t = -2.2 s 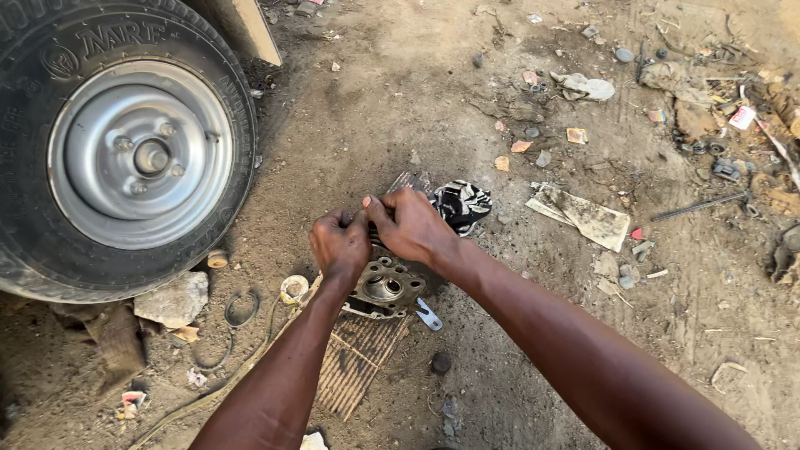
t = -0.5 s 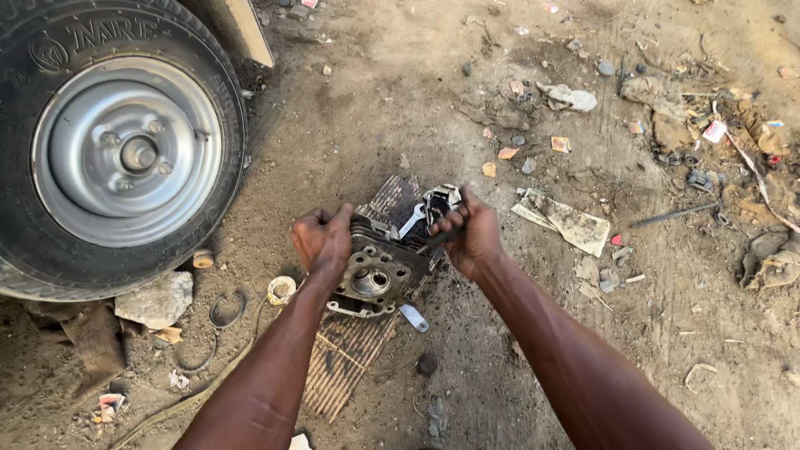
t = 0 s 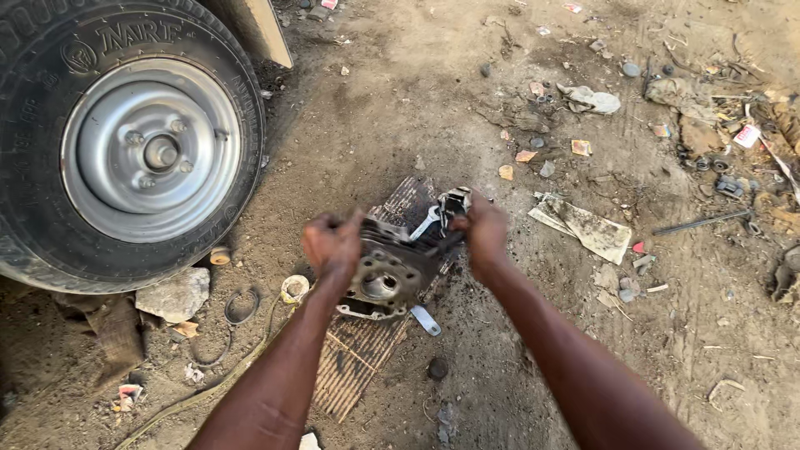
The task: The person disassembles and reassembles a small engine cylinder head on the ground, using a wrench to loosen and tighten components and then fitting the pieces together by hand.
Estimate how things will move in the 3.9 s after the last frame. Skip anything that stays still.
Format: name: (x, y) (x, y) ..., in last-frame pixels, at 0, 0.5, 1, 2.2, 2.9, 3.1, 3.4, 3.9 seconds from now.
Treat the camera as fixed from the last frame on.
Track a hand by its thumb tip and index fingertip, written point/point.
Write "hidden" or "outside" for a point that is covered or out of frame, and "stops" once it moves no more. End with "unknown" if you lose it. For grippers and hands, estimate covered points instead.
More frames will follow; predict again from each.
finned metal engine cylinder head: (385, 271) (370, 272) (371, 247) (396, 247) (401, 249) (402, 252) (403, 252) (389, 261)
black-handled screwdriver: (448, 241) (436, 312) (436, 312) hidden (499, 198) (466, 202) (431, 217) hidden
left hand: (353, 214)/(350, 229) (326, 230)/(323, 247) (328, 219)/(323, 232) (400, 213)/(380, 221) (400, 216)/(381, 223) (402, 216)/(380, 218) stops
right hand: (476, 188)/(459, 197) (430, 220)/(435, 241) (419, 270)/(422, 237) (414, 307)/(418, 285) (515, 159)/(507, 177) (506, 147)/(504, 168) (467, 158)/(469, 181) (376, 242)/(378, 255)

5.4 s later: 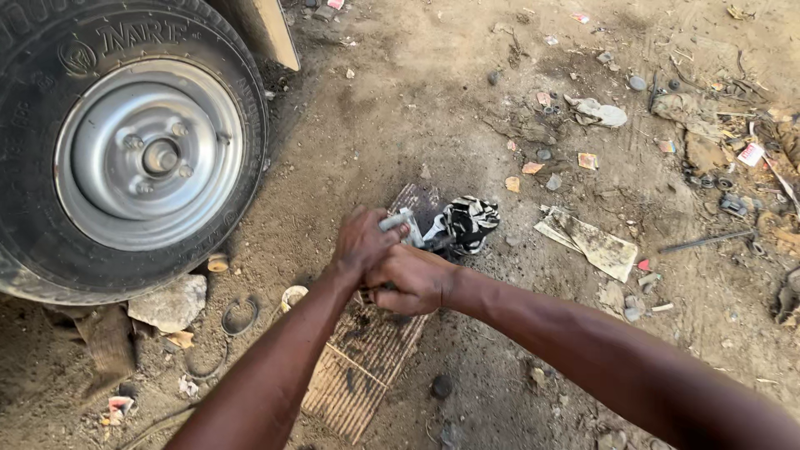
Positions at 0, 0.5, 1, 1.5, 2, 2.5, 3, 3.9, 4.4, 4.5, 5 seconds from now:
finned metal engine cylinder head: (395, 250) (404, 257) (404, 255) (415, 250) (421, 250) (418, 248) (418, 243) stops
black-handled screwdriver: hidden (435, 222) (452, 246) (470, 226) (476, 247) (472, 241) (477, 234) (478, 232) (472, 229) (474, 229) (453, 229)
left hand: (402, 237)/(387, 222) (407, 226)/(388, 226) (395, 225)/(381, 221) (415, 245)/(404, 239) (447, 236)/(409, 209) (449, 243)/(417, 211) (450, 240)/(417, 207) stops
right hand: (376, 287)/(387, 295) (424, 225)/(432, 228) (452, 256)/(460, 258) (462, 232)/(465, 230) (473, 244)/(468, 244) (465, 242)/(462, 241) (482, 235)/(477, 236) (481, 235)/(475, 235) (472, 233)/(468, 233) (471, 233)/(468, 232) (457, 231)/(452, 230)

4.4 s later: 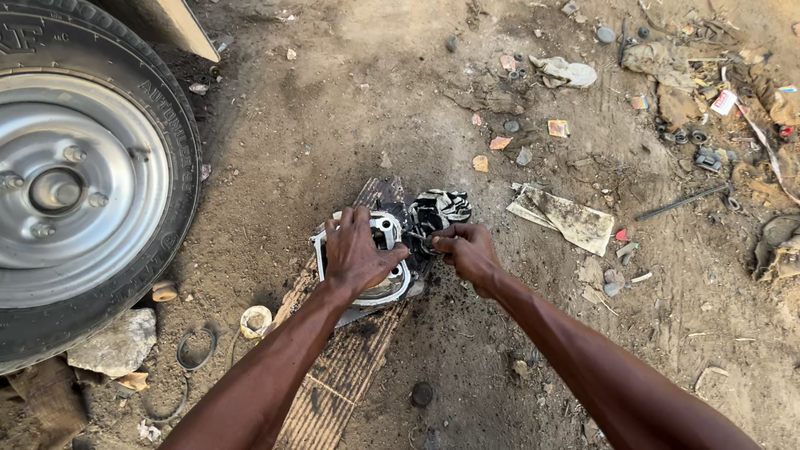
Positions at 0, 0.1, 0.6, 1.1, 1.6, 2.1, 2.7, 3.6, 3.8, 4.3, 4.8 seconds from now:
black-handled screwdriver: (436, 239) (438, 238) (415, 241) (434, 240) (426, 249) (444, 262) (439, 263) (436, 259) (439, 238) (443, 240) (432, 251)
right hand: (436, 244)/(433, 243) (436, 243)/(432, 242) (419, 243)/(415, 241) (433, 240)/(428, 240) (432, 252)/(427, 254) (445, 267)/(437, 264) (439, 262)/(436, 262) (441, 255)/(441, 259) (442, 241)/(441, 243) (438, 249)/(440, 248) (432, 247)/(434, 248)

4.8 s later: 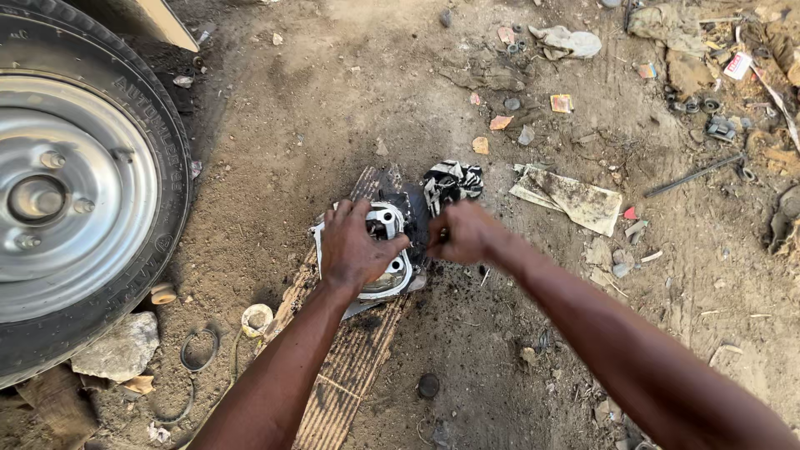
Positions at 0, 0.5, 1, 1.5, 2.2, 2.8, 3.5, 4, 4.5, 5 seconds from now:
finned metal engine cylinder head: (371, 251) (372, 255) (371, 251) (372, 255) (371, 252) (377, 256) (357, 293) (351, 279) (352, 272) (354, 269)
black-handled screwdriver: (436, 241) (450, 223) (442, 240) (447, 213) (433, 232) (457, 221) (465, 226) (436, 214) (417, 222) (415, 224)
left hand: (409, 245)/(370, 210) (409, 244)/(365, 205) (409, 246)/(369, 212) (407, 249)/(368, 215) (407, 247)/(366, 214) (409, 268)/(364, 202) (385, 243)/(327, 246) (386, 236)/(343, 226) (378, 232)/(347, 225) (376, 233)/(344, 224)
right hand: (436, 238)/(438, 238) (448, 240)/(443, 244) (439, 247)/(432, 250) (442, 228)/(433, 232) (432, 235)/(430, 236) (457, 227)/(453, 223) (453, 239)/(451, 219) (442, 173)/(430, 181) (434, 173)/(431, 181) (424, 181)/(423, 188)

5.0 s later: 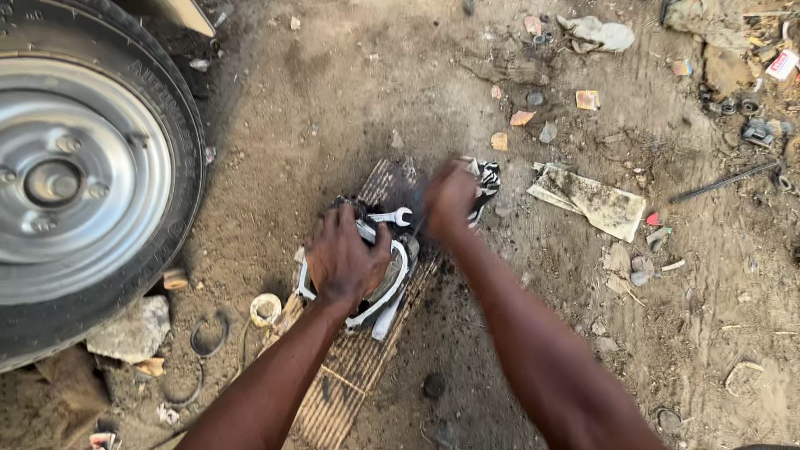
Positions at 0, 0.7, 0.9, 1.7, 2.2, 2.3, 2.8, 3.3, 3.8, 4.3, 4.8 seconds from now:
black-handled screwdriver: (425, 222) (419, 231) (443, 195) (417, 233) (431, 223) (448, 195) (422, 240) (433, 227) (428, 239) (429, 223) (424, 237)
right hand: (437, 178)/(435, 186) (441, 172)/(434, 187) (477, 141)/(468, 156) (430, 188)/(427, 198) (458, 165)/(450, 180) (470, 152)/(466, 164) (435, 186)/(435, 203) (466, 171)/(461, 184) (450, 186)/(441, 199) (448, 170)/(454, 189) (450, 188)/(443, 205)

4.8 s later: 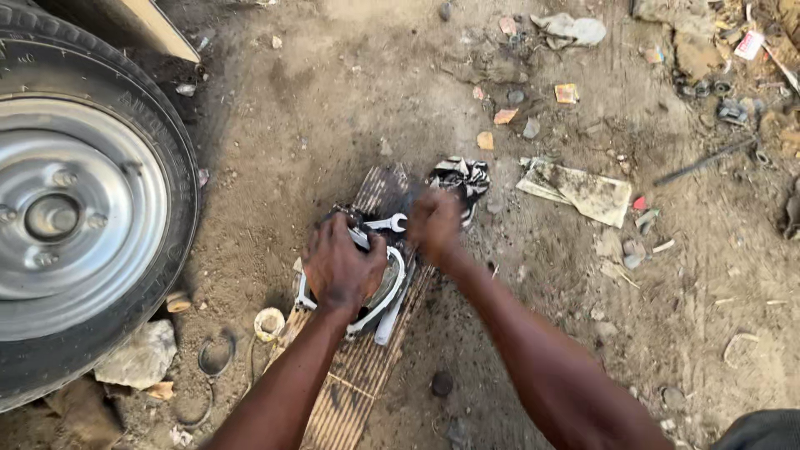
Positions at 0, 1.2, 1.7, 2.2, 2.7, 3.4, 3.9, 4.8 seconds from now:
black-handled screwdriver: (414, 243) (422, 214) (413, 249) (433, 216) (421, 250) (418, 240) (423, 236) (416, 228)
left hand: (375, 233)/(345, 217) (376, 240)/(347, 226) (379, 236)/(351, 227) (376, 240)/(350, 234) (385, 232)/(347, 217) (379, 237)/(349, 230) (380, 235)/(350, 224) (378, 242)/(354, 235)
right hand: (435, 193)/(429, 210) (451, 158)/(448, 178) (426, 194)/(426, 208) (471, 160)/(470, 181) (435, 202)/(438, 216) (440, 188)/(442, 202) (467, 185)/(464, 202) (423, 204)/(419, 211)

